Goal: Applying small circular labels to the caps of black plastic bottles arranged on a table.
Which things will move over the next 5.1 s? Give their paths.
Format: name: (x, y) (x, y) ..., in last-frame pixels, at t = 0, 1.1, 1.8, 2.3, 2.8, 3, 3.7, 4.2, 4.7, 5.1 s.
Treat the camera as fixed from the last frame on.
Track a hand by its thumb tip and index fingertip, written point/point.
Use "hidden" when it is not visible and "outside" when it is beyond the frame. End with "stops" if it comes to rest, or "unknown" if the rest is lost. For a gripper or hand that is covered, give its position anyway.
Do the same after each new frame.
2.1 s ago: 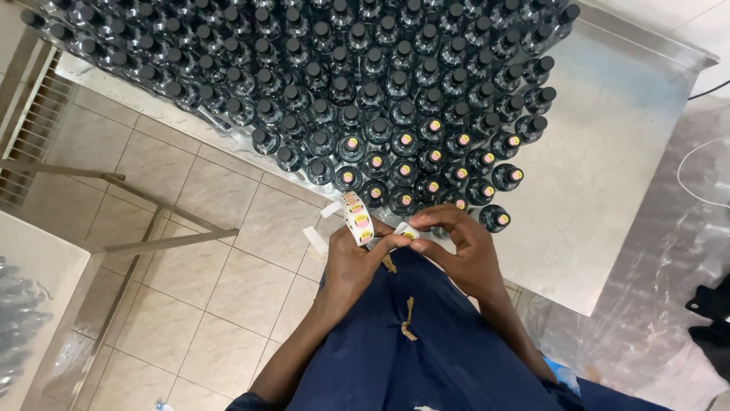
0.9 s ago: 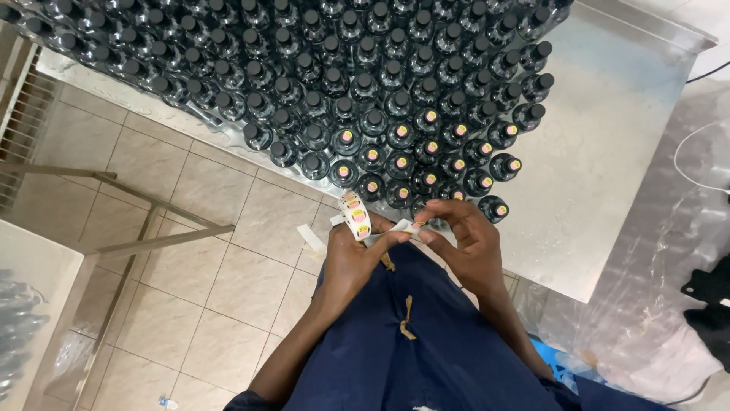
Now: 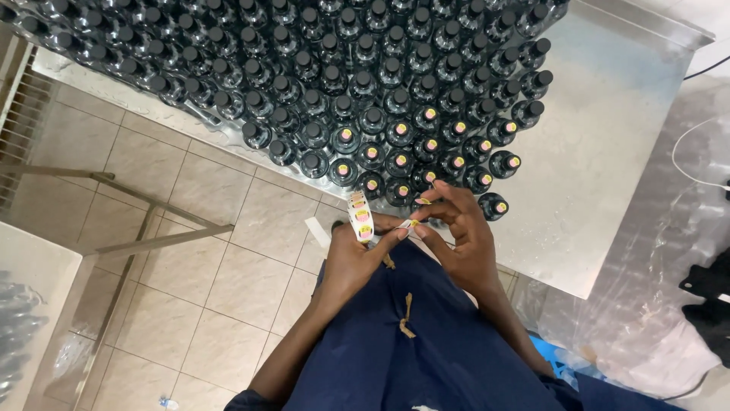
strip of round labels: (362, 217) (359, 213) (358, 213) (335, 216) (323, 223) (333, 223) (320, 225) (301, 239) stops
round pink-yellow sticker: hidden (449, 171) (445, 174) (564, 121) (590, 63) (589, 64) (612, 64) hidden hidden hidden
round pink-yellow sticker: (423, 201) (435, 185) (509, 148) (552, 127) (576, 65) (573, 68) (592, 65) (561, 69) (532, 72) (508, 75)
round pink-yellow sticker: (414, 224) (418, 213) (412, 212) (524, 149) (554, 90) (552, 92) (570, 86) (493, 101) stops
round pink-yellow sticker: hidden hidden (406, 229) (506, 160) (541, 102) (541, 104) stops
left hand: (408, 231)/(404, 221) (420, 237)/(406, 212) (408, 233)/(398, 224) (380, 244)/(365, 238) (371, 237)/(357, 247) (379, 234)/(365, 247) (368, 233)/(354, 244) (349, 244)/(334, 252) (342, 245)/(329, 254) (343, 245)/(331, 252)
right hand: (419, 227)/(439, 182) (418, 231)/(439, 186) (411, 232)/(432, 187) (517, 156)/(552, 133) (551, 90)/(577, 69) (550, 93)/(568, 71) (570, 84)/(593, 67) (500, 92)/(515, 71) (495, 94)/(497, 75) (499, 86)/(513, 61)

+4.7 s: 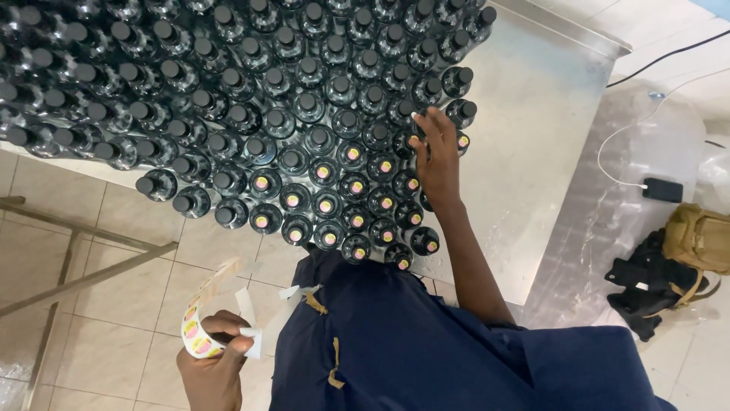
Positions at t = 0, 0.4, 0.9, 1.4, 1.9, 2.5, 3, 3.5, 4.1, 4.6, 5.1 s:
strip of round labels: (195, 335) (194, 335) (187, 344) (183, 345) (178, 353) (172, 357) (177, 346) (162, 329) (195, 318) (254, 304) (193, 351)
empty white backing paper piece: hidden hidden hidden hidden hidden hidden hidden (322, 302) (561, 112) (510, 118) (510, 118)
round pink-yellow sticker: hidden hidden hidden hidden (359, 124) (344, 122) stops
round pink-yellow sticker: (449, 115) (427, 119) (402, 126) (378, 134) hidden hidden hidden (379, 138) stops
left hand: (252, 329)/(242, 335) (252, 333)/(241, 336) (244, 335)/(235, 340) (240, 339)/(230, 341) (235, 345)/(227, 348) (229, 349)/(221, 350) (236, 339)/(226, 339) (206, 322)/(208, 305) (211, 323)/(243, 295) (273, 326)/(297, 307) (201, 322)/(229, 314)
right hand: (415, 138)/(416, 117) (419, 129)/(431, 103) (382, 131)/(389, 109) (375, 133)/(382, 108) (364, 124)/(362, 123) (349, 120)/(347, 116) (352, 111)/(353, 111) (343, 300)/(331, 290) (569, 154)/(562, 143) (284, 328)/(264, 275) (206, 364)/(195, 356)

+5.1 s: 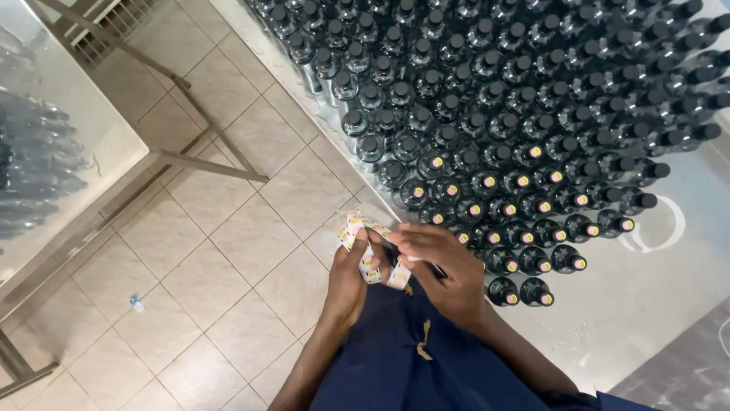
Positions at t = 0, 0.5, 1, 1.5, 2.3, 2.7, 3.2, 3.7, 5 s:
strip of round labels: (363, 245) (339, 221) (283, 226) (335, 260) (345, 262) (324, 239) (352, 248) (356, 241) (386, 232)
left hand: (360, 231)/(381, 239) (373, 226)/(365, 211) (326, 254)/(322, 199) (356, 314)/(387, 249) (361, 306)/(398, 243) (376, 269)/(377, 235) (399, 263)/(403, 242) (406, 257)/(405, 250) (439, 262)/(420, 250)
right hand: (391, 256)/(394, 244) (372, 295)/(353, 296) (362, 286)/(355, 272) (371, 311)/(354, 299) (375, 307)/(369, 311) (402, 277)/(404, 262) (404, 264)/(415, 234) (408, 260)/(413, 239) (451, 262)/(478, 223)

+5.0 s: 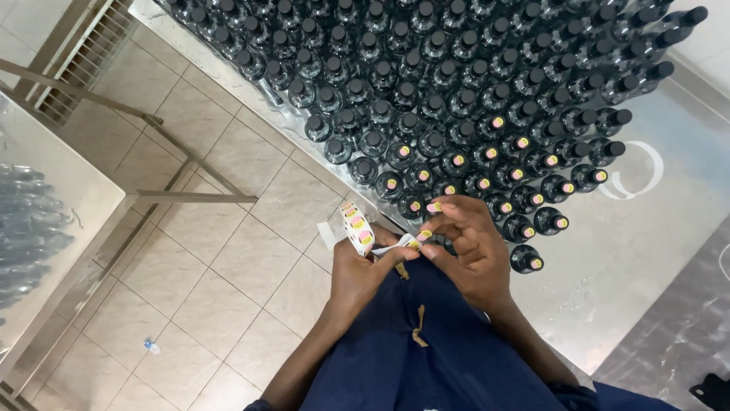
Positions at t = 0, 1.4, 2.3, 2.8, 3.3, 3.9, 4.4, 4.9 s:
strip of round labels: (359, 229) (351, 235) (344, 232) (343, 234) (345, 235) (343, 238) (342, 240) (339, 242)
round pink-yellow sticker: (414, 243) (635, 152) (631, 140) (620, 142) hidden hidden hidden (617, 144)
round pink-yellow sticker: (424, 235) (650, 146) (646, 131) (638, 135) (589, 144) (584, 144) stops
round pink-yellow sticker: (433, 208) (686, 132) (670, 113) (674, 117) hidden hidden (629, 119) (568, 121)
round pink-yellow sticker: hidden (694, 131) (690, 115) (689, 126) hidden hidden hidden hidden
left hand: (417, 249)/(398, 241) (400, 248)/(386, 255) (393, 239)/(379, 255) (391, 240)/(377, 253) (394, 242)/(380, 253) (392, 241)/(379, 252) (391, 245)/(377, 254) (388, 245)/(375, 259)
right hand: (426, 247)/(443, 204) (639, 151)/(679, 135) (639, 134)/(653, 116) (628, 135)/(663, 120) (602, 139)/(621, 124) (590, 141)/(596, 124) (599, 130)/(627, 111) (566, 119)/(581, 104)

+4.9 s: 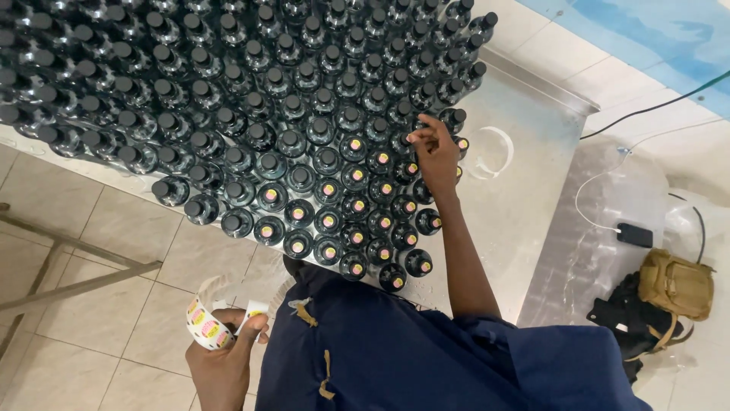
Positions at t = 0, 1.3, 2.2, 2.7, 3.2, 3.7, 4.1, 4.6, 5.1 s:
strip of round labels: (205, 325) (199, 329) (191, 330) (188, 333) (203, 312) (219, 313) (226, 313) (236, 301) (240, 298)
round pink-yellow sticker: hidden (385, 124) (376, 121) (373, 133) stops
left hand: (264, 310)/(256, 328) (255, 311)/(251, 331) (250, 312)/(244, 331) (246, 311)/(241, 327) (264, 300)/(255, 301) (296, 311)/(279, 306) (292, 308)/(276, 280) (289, 293)/(287, 283) (296, 291)/(293, 284)
right hand: (412, 134)/(421, 117) (386, 120)/(386, 125) (376, 119)/(379, 114) (425, 123)/(409, 133) (430, 396)/(409, 401) (281, 320)/(271, 296) (296, 302)/(291, 282) (298, 291)/(294, 277) (301, 287)/(299, 281)

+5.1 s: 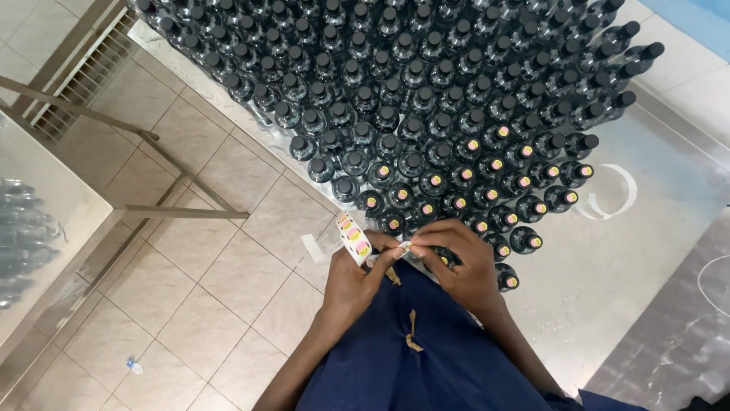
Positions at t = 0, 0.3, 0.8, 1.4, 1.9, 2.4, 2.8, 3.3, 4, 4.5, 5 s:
strip of round labels: (355, 239) (352, 239) (357, 239) (361, 240) (363, 240) (361, 242) (371, 246) (342, 250) (302, 264) stops
round pink-yellow sticker: hidden hidden hidden hidden hidden (445, 213) (452, 208) (468, 136) (461, 117) stops
round pink-yellow sticker: hidden hidden hidden (420, 232) (429, 227) (436, 225) (440, 221) (459, 141) (452, 119) stops
round pink-yellow sticker: hidden hidden hidden hidden (419, 249) (424, 248) (428, 242) (447, 163) (444, 138) stops
round pink-yellow sticker: hidden hidden hidden hidden hidden hidden (424, 258) (433, 178) (439, 149) stops
left hand: (401, 249)/(398, 243) (401, 249)/(389, 250) (407, 256)/(401, 239) (414, 262)/(398, 255) (411, 257)/(402, 250) (420, 268)/(401, 264) (421, 266)/(415, 255) (393, 268)/(375, 271) (346, 271)/(335, 280) stops
right hand: (411, 245)/(411, 238) (420, 250)/(420, 245) (419, 253)/(431, 225) (421, 257)/(436, 222) (427, 253)/(440, 220) (424, 265)/(442, 226) (425, 261)/(445, 223) (441, 173)/(467, 142) (444, 144)/(451, 121) (438, 143)/(438, 124) (442, 134)/(450, 117)

